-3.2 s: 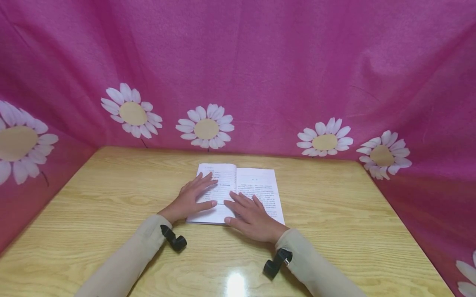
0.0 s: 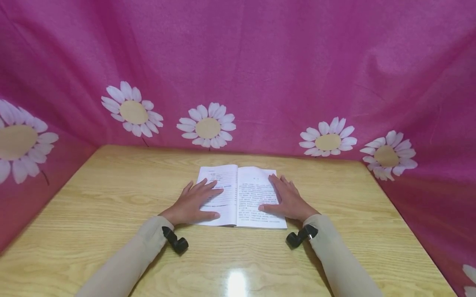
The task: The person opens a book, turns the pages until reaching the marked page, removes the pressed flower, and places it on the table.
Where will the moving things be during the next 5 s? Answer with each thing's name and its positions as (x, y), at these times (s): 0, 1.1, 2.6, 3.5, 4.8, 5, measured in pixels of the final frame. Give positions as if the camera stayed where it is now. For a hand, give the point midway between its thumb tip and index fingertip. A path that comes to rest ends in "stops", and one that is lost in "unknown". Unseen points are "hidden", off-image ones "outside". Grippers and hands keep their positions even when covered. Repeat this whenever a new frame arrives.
right hand: (266, 189) (276, 181) (258, 184) (241, 197) (234, 202) (234, 203)

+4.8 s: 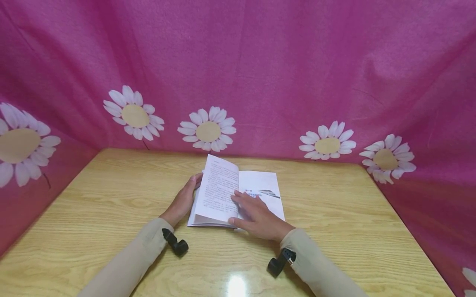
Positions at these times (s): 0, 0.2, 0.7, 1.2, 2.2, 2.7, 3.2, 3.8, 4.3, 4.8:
left hand: (204, 172) (203, 172) (208, 174) (222, 191) unknown

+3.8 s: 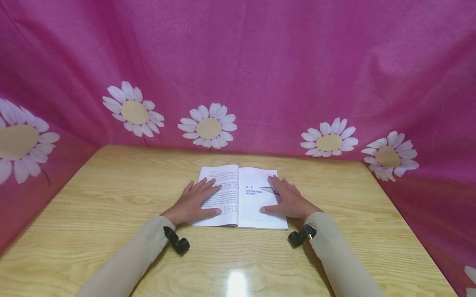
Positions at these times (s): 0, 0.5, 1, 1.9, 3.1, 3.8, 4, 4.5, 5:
right hand: (266, 190) (266, 190) (267, 183) (271, 180) (260, 183) (244, 194) (242, 195) unknown

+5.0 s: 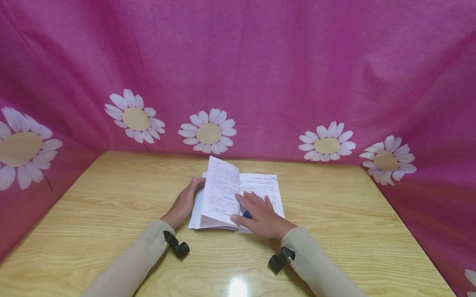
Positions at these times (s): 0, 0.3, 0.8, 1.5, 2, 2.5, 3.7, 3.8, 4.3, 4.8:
left hand: (206, 176) (204, 176) (204, 173) (221, 188) (226, 197) (225, 197) unknown
right hand: (238, 202) (236, 203) (233, 205) (231, 204) (231, 204) (236, 197) (267, 192) (267, 193) unknown

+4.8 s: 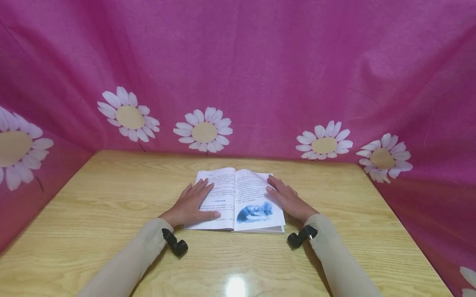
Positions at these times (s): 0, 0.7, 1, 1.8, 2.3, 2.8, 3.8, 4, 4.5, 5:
right hand: (269, 181) (279, 181) (277, 180) (265, 181) (250, 189) (239, 198) unknown

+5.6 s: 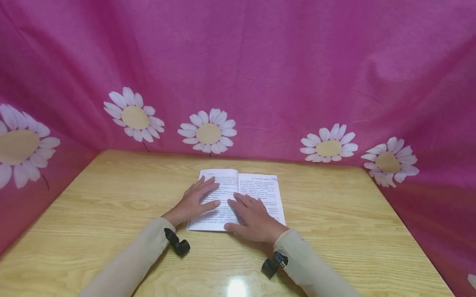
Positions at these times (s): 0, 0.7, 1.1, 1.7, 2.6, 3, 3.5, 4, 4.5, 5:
right hand: (230, 210) (232, 208) (241, 200) (260, 194) (266, 195) (266, 195) (265, 195) (264, 194) (263, 189) (266, 182)

